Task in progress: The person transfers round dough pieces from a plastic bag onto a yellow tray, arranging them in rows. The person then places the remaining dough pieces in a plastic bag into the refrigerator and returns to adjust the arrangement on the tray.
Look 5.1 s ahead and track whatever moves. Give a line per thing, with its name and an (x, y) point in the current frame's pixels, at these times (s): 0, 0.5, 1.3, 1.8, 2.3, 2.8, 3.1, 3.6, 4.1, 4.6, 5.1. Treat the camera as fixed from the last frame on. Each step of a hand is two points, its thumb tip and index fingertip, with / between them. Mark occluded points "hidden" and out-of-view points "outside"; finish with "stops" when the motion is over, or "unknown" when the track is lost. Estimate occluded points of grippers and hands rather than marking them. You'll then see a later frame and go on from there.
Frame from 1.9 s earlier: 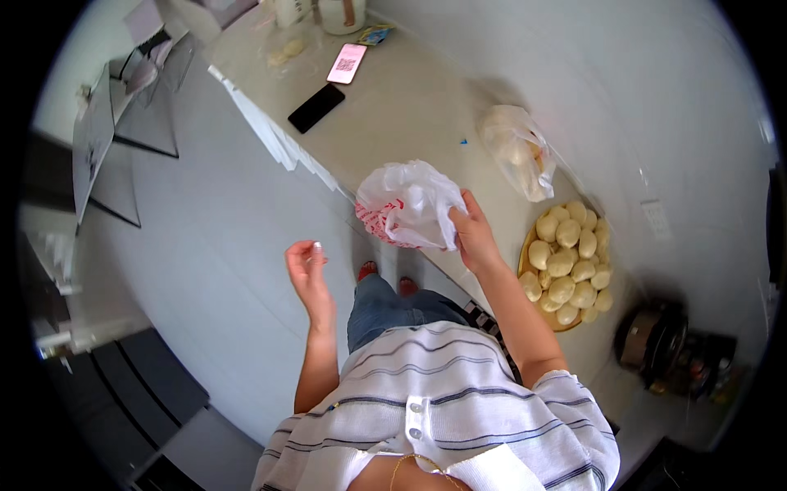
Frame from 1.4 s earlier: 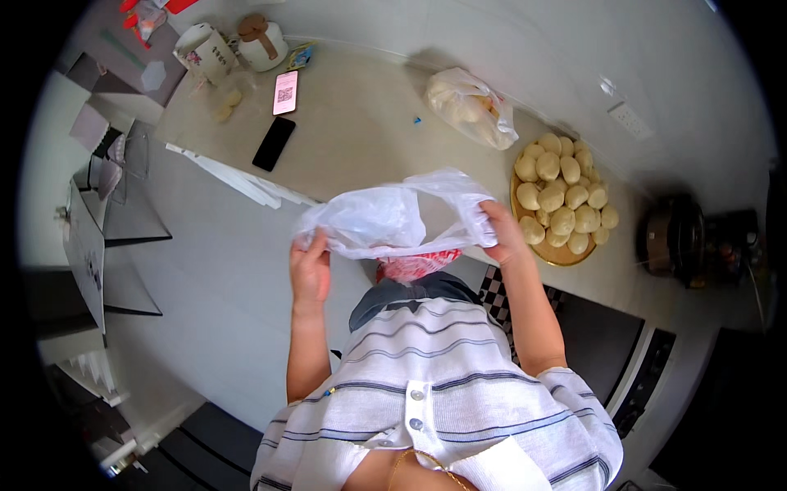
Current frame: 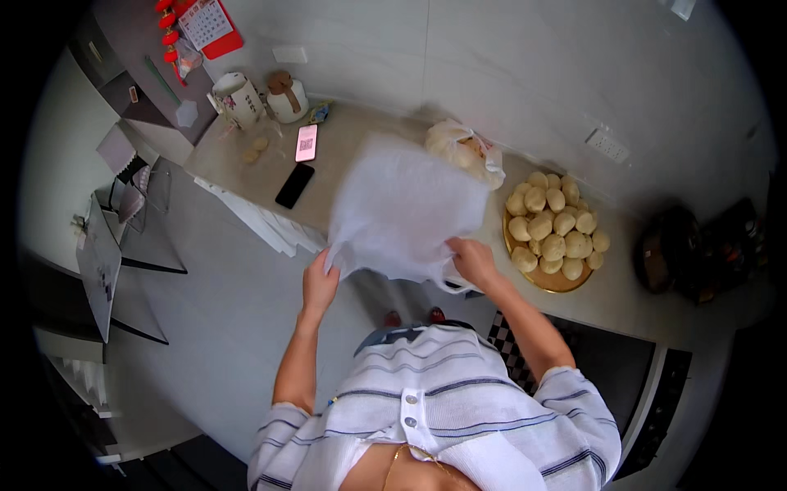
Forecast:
white plastic bag with red print: (403, 211) (400, 292) (420, 296) (416, 290) (456, 274) (465, 232) (474, 216) (485, 210) (468, 228) (478, 224) (480, 220)
round pale dough bun: (572, 268) (572, 268) (572, 268) (572, 268) (572, 268) (519, 259) (506, 248) (477, 224) (468, 241) (490, 218) (490, 218)
round pale dough bun: hidden hidden hidden (533, 197) (533, 197) (533, 197) (533, 197) (533, 197) (533, 197) (529, 201) (560, 201)
left hand: (333, 265)/(332, 254) (372, 299)/(372, 287) (350, 284)/(358, 274) (359, 284)/(378, 277) (362, 270)/(378, 246) (425, 220)/(418, 185) (435, 216)/(431, 177) (448, 234)/(444, 192) (435, 235)/(426, 192) (447, 229)/(437, 185) (453, 225)/(440, 185)
right hand: (459, 257)/(449, 242) (449, 255)/(436, 249) (479, 286)/(482, 237) (473, 327)/(470, 318) (524, 261)/(505, 260) (511, 272)/(519, 252) (512, 273)/(523, 252) (471, 233)/(468, 224) (462, 246)/(467, 244) (519, 212)/(530, 189) (560, 181)/(558, 186)

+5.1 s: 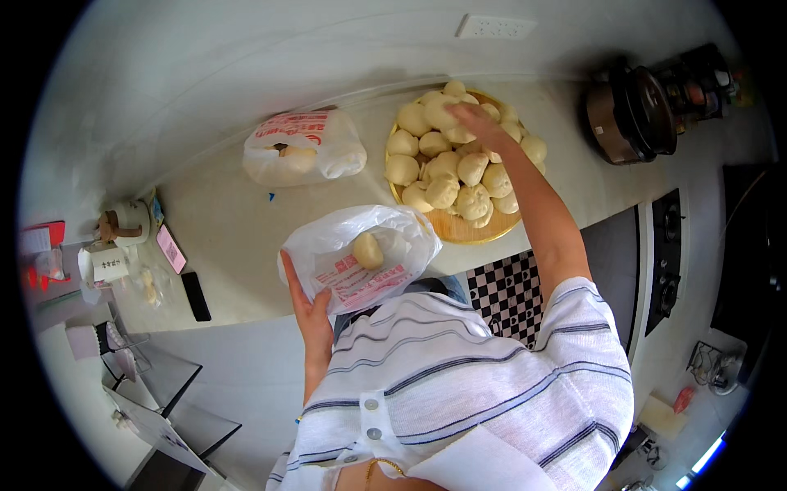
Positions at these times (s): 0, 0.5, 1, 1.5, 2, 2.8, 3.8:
white plastic bag with red print: (358, 258) (352, 252) (340, 256) (347, 256) (339, 260) stops
round pale dough bun: (440, 112) (330, 266) stops
round pale dough bun: (460, 128) (356, 279) (360, 259) (369, 251) stops
round pale dough bun: (532, 150) (532, 150) (532, 150) (532, 150) (518, 149) (523, 169) (399, 238)
left hand: (330, 295)/(288, 250) (330, 294)/(287, 247) (313, 294)/(275, 250) (309, 298)/(273, 255) (304, 304)/(266, 262) (303, 306)/(265, 265) (313, 299)/(276, 256)
right hand: (446, 108)/(449, 106) (325, 249)/(327, 261) (357, 270)/(344, 249) (413, 153)/(411, 133) (508, 152)/(533, 149) (518, 185)/(533, 163) (409, 257)/(390, 228)

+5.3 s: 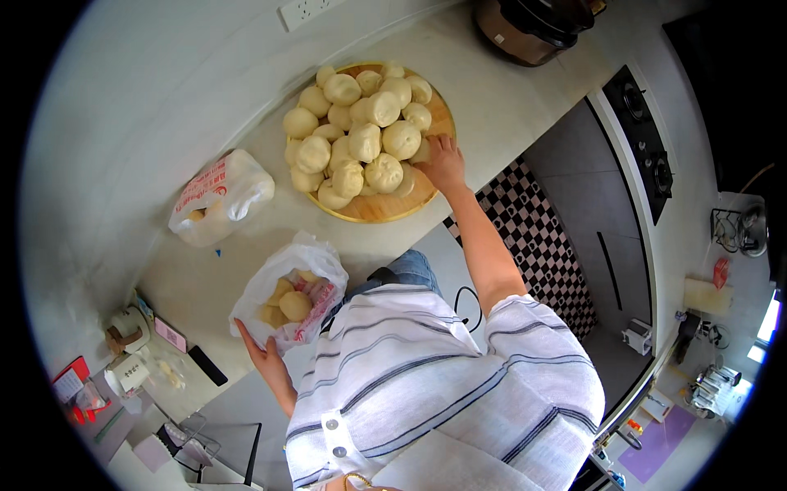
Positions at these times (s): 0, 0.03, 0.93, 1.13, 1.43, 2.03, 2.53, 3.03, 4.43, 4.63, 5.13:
white plastic bag with red print: (290, 295) (290, 294) (294, 298) (295, 300) (294, 300) (298, 302) (276, 308) (274, 298) (276, 292) stops
round pale dough bun: (419, 151) (420, 151) hidden hidden hidden (363, 81) (302, 316) hidden hidden hidden hidden
round pale dough bun: (342, 88) (342, 88) (324, 100) (323, 104) (323, 101) (354, 43) (288, 330) (281, 275) hidden hidden hidden
left hand: (272, 341)/(238, 317) (272, 341)/(238, 317) (279, 347)/(242, 330) (285, 349)/(247, 333) (282, 351)/(246, 336) (285, 349)/(248, 334) (274, 359)/(243, 337) (274, 362)/(243, 336) (278, 367)/(246, 342) stops
right hand: (417, 167)/(430, 138) (417, 167)/(430, 139) (307, 101)/(324, 83) (308, 109)/(327, 84) (313, 108)/(326, 87) (373, 29)/(354, 37) (271, 322)/(278, 317) (285, 256)/(274, 249) (300, 159)/(297, 129) (305, 165)/(303, 139) (297, 149)/(302, 126)

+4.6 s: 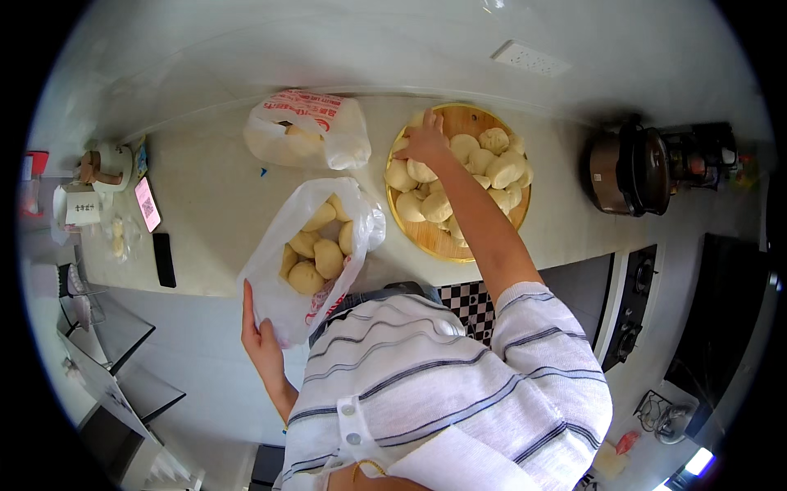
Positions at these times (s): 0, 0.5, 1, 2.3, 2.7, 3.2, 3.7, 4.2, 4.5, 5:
round pale dough bun: (421, 122) (432, 117) (469, 133) hidden hidden hidden hidden hidden hidden hidden
round pale dough bun: (401, 147) (412, 139) (435, 125) hidden hidden hidden hidden hidden hidden hidden
round pale dough bun: (422, 168) (422, 168) (422, 168) (417, 166) (436, 126) (445, 125) stops
round pale dough bun: (401, 174) (401, 174) (401, 174) (401, 174) (401, 174) (400, 174) (407, 155) (359, 214) (317, 243) (309, 235)
left hand: (266, 323)/(248, 281) (264, 325)/(246, 282) (265, 323)/(246, 280) (248, 324)/(226, 285) (249, 325)/(227, 286) (250, 325)/(228, 286) stops
right hand: (396, 159)/(406, 135) (406, 143)/(423, 128) (487, 128)/(448, 123) (416, 193)/(402, 160) (430, 147)/(431, 122) (402, 182)/(395, 150) (405, 170)/(405, 142) (369, 230)/(360, 195) (330, 262)/(312, 235) (404, 225)/(392, 204)

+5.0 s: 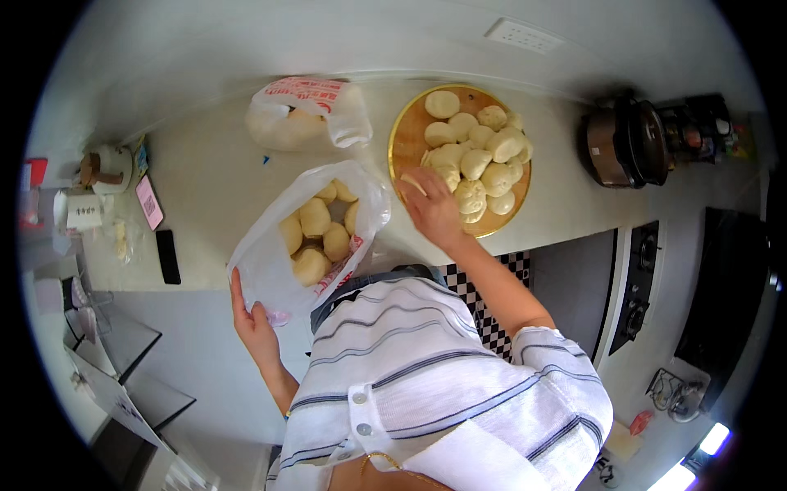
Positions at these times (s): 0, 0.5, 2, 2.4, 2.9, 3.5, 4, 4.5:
round pale dough bun: (413, 184) (398, 155) stops
round pale dough bun: (444, 189) (446, 194) (419, 185) stops
round pale dough bun: (497, 179) (497, 179) (497, 179) (497, 179) (488, 168) (512, 142) stops
right hand: (409, 202)/(396, 181) (444, 207)/(435, 186) (472, 100)/(488, 85) (463, 125)/(470, 103) (480, 174)/(505, 156) (527, 172)/(545, 174) (477, 181)/(496, 167) (484, 214)/(516, 203)

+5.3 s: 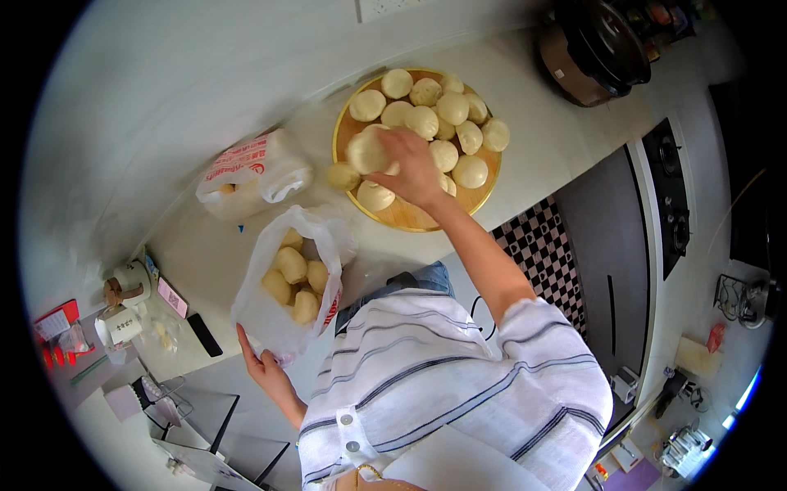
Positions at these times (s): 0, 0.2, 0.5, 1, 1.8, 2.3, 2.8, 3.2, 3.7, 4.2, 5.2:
round pale dough bun: (368, 151) (337, 143) stops
round pale dough bun: hidden (433, 180) (432, 183) (430, 189) (457, 166) (476, 198) (470, 204) stops
round pale dough bun: hidden hidden hidden (413, 185) (413, 185) (413, 185) (413, 185) (413, 182) (408, 208) (403, 219) hidden
right hand: (374, 177)/(383, 134) (340, 164)/(341, 125) (379, 171)/(387, 131) (424, 212)/(425, 178) (472, 163)/(466, 153) (496, 193)/(489, 189) (484, 199)/(488, 189) (419, 192)/(429, 170) (412, 227)/(404, 215) (397, 204)/(403, 176) (380, 212)/(368, 184)

